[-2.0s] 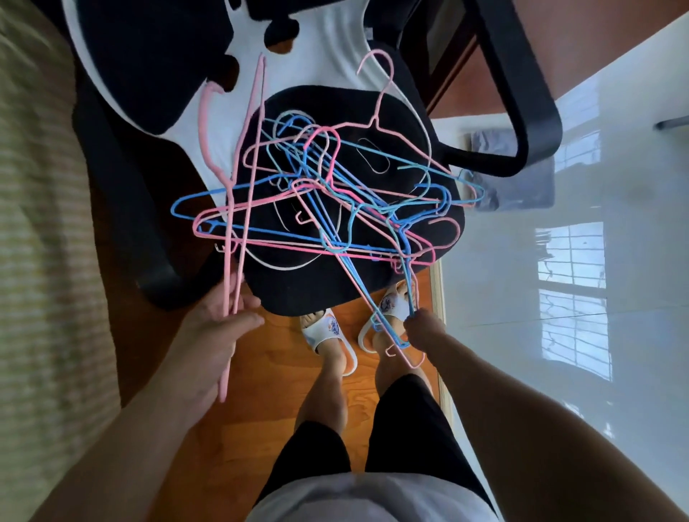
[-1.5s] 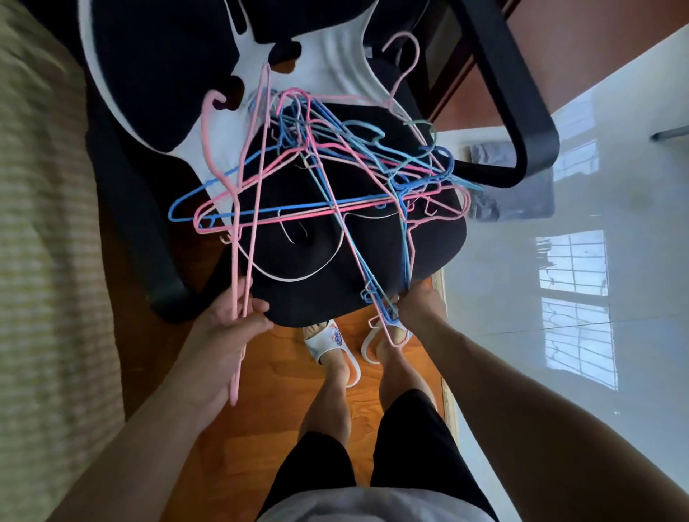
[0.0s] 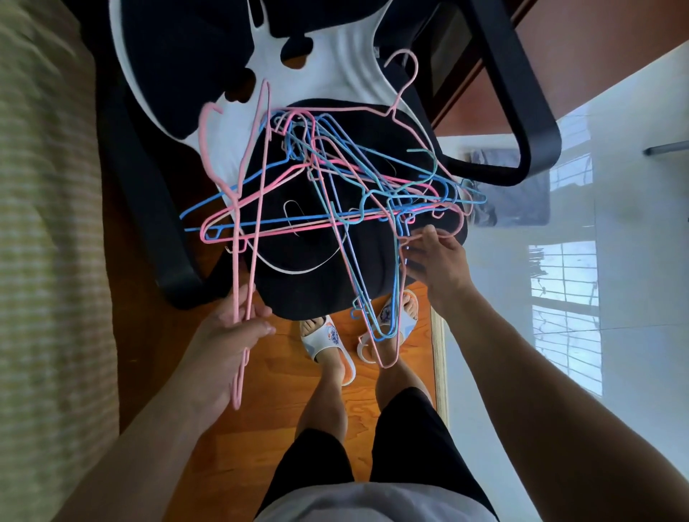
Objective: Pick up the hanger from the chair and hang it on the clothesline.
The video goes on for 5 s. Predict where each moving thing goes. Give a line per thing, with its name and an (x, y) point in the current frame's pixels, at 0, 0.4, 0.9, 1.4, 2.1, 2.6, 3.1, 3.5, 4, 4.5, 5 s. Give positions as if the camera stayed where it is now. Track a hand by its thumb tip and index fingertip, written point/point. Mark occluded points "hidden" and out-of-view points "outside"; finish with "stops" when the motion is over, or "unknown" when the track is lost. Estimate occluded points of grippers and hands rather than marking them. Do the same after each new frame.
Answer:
thick pink hanger: (248, 235) (255, 237) (253, 249) (257, 251) (286, 257) outside outside outside hidden hidden hidden
thin pink hanger: (369, 245) (368, 247) (376, 270) (377, 284) (493, 427) outside outside outside hidden hidden hidden
left hand: (275, 328)/(267, 294) (280, 329)/(275, 294) (279, 340)/(274, 304) (284, 344)/(279, 310) (295, 379)/(300, 358) outside outside outside unknown
right hand: (427, 228)/(409, 239) (425, 246)/(408, 250) (430, 267)/(411, 270) (437, 271)/(423, 274) (516, 320)/(502, 336) outside outside outside unknown

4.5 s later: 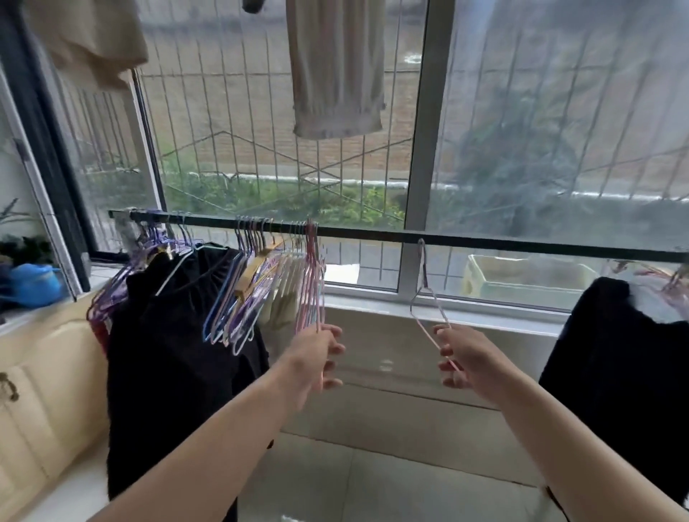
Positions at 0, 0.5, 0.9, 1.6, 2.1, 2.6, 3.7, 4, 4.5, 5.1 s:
thick pink hanger: (319, 307) (333, 285) (329, 291) (319, 293) (319, 293) (319, 293) hidden hidden hidden hidden
thin pink hanger: (433, 321) (423, 323) (411, 320) (336, 261) (344, 272) (351, 281) (343, 281) hidden hidden hidden
left hand: (330, 343)/(344, 335) (342, 287)/(345, 297) (332, 302)/(333, 309) (289, 308)/(296, 304) (279, 331)/(286, 326) (264, 360)/(273, 352) (183, 505)/(192, 491) unknown
right hand: (439, 334)/(429, 332) (429, 335)/(420, 335) (420, 333)/(409, 336) (333, 292)/(331, 301) (340, 308)/(334, 310) (340, 314)/(339, 312) (222, 381)/(205, 361) outside unknown

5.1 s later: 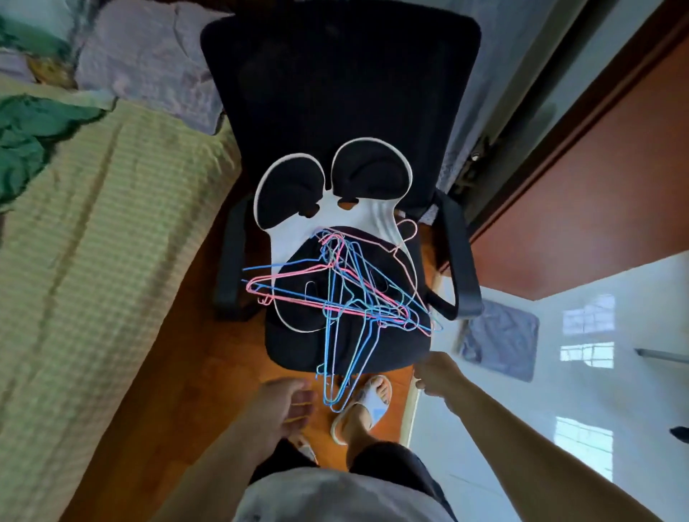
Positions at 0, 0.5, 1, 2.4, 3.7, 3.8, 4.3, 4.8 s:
pale blue hanger: (353, 328) (353, 328) (353, 328) (367, 329) (454, 386) (464, 399) (458, 348) (339, 229)
dark blue hanger: (344, 321) (344, 321) (344, 321) (344, 321) (360, 302) (366, 301) (373, 302) (373, 302)
turquoise hanger: (377, 296) (377, 296) (366, 279) (386, 250) stops
left hand: (308, 389)/(314, 394) (336, 298)/(347, 301) (325, 256)/(333, 259) (315, 356)/(326, 357) (378, 346)/(377, 356) (380, 346)/(381, 355) (383, 355)/(386, 364) (286, 284)/(296, 267)
right hand: (420, 368)/(416, 369) (422, 340)/(419, 339) (423, 350)/(417, 348) (380, 381)/(371, 386) (458, 491)/(451, 478) outside/(466, 511) (436, 453)/(423, 439) (318, 336)/(318, 322)

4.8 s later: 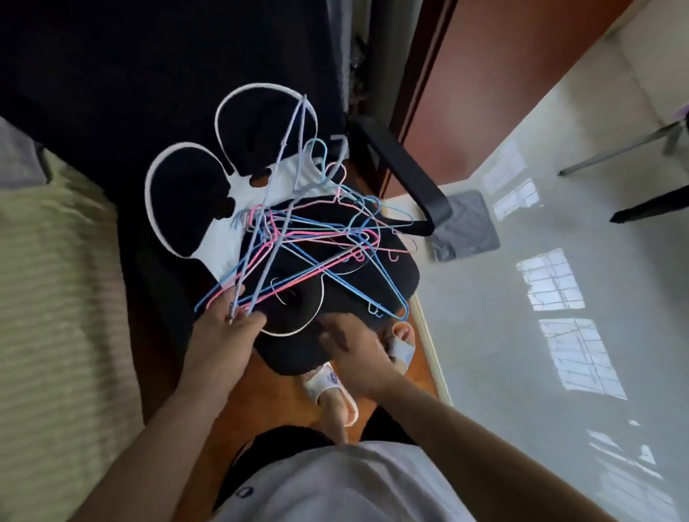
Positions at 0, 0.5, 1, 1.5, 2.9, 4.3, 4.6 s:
pale blue hanger: (274, 210) (245, 209) (263, 201) (279, 204) (319, 112) hidden hidden
dark blue hanger: (344, 264) (345, 271) (364, 254) (388, 228) (500, 192) hidden hidden
teal-green hanger: (346, 260) (346, 260) (355, 262) (371, 256) stops
left hand: (262, 310)/(258, 283) (251, 319)/(259, 304) (264, 302)/(254, 280) (268, 304)/(258, 285) (292, 249)/(296, 215) unknown
right hand: (328, 336)/(318, 321) (393, 297)/(388, 304) (404, 281)/(393, 286) (429, 265)/(418, 268) (542, 249)/(528, 233) unknown

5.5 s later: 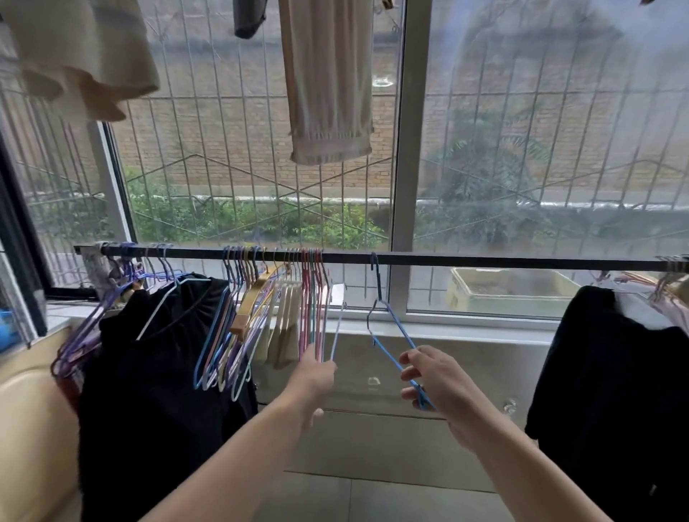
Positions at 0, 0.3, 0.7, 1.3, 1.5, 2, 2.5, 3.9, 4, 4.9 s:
pale blue hanger: (332, 321) (316, 326) (316, 326) hidden hidden hidden hidden hidden hidden hidden
dark blue hanger: (392, 339) (355, 298) (322, 316) (327, 312) (327, 312) hidden hidden hidden hidden hidden
left hand: (329, 367)/(316, 339) (267, 377)/(268, 354) (207, 396)/(215, 378) (157, 491)/(175, 472) outside unknown
right hand: (411, 357)/(398, 366) (359, 322)/(352, 334) (318, 341)/(318, 352) (269, 375)/(262, 353) outside unknown

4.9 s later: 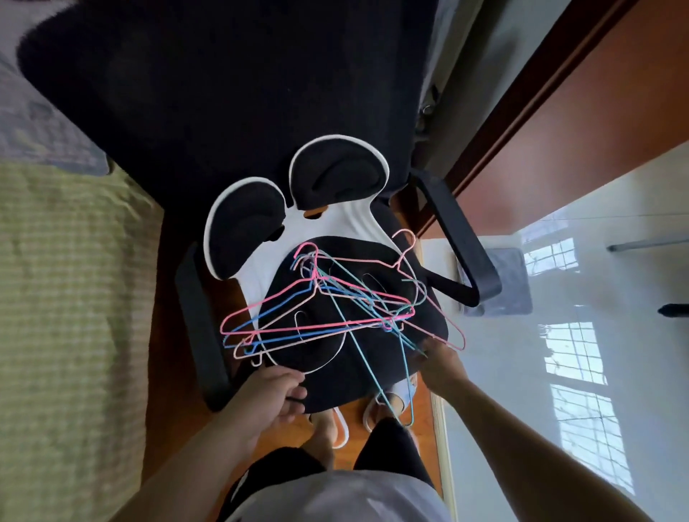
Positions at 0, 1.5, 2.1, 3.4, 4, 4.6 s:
turquoise hanger: (377, 301) (384, 287) (399, 280) (400, 279) (406, 260) (414, 250)
teal-green hanger: (379, 344) (379, 344) (379, 344) (406, 340) (401, 335) (395, 337)
bunch of pink and blue hangers: (318, 314) (315, 292) (322, 303) (305, 307) (304, 264) (309, 258)
left hand: (295, 381)/(306, 379) (281, 279)/(288, 257) (363, 336)/(361, 305) (267, 330)/(296, 316) (285, 265)/(294, 266) (284, 264)/(293, 263)
right hand: (420, 356)/(419, 360) (407, 277)/(403, 283) (422, 258)/(416, 260) (434, 333)/(423, 331) (435, 332)/(426, 325) (427, 353)/(421, 338)

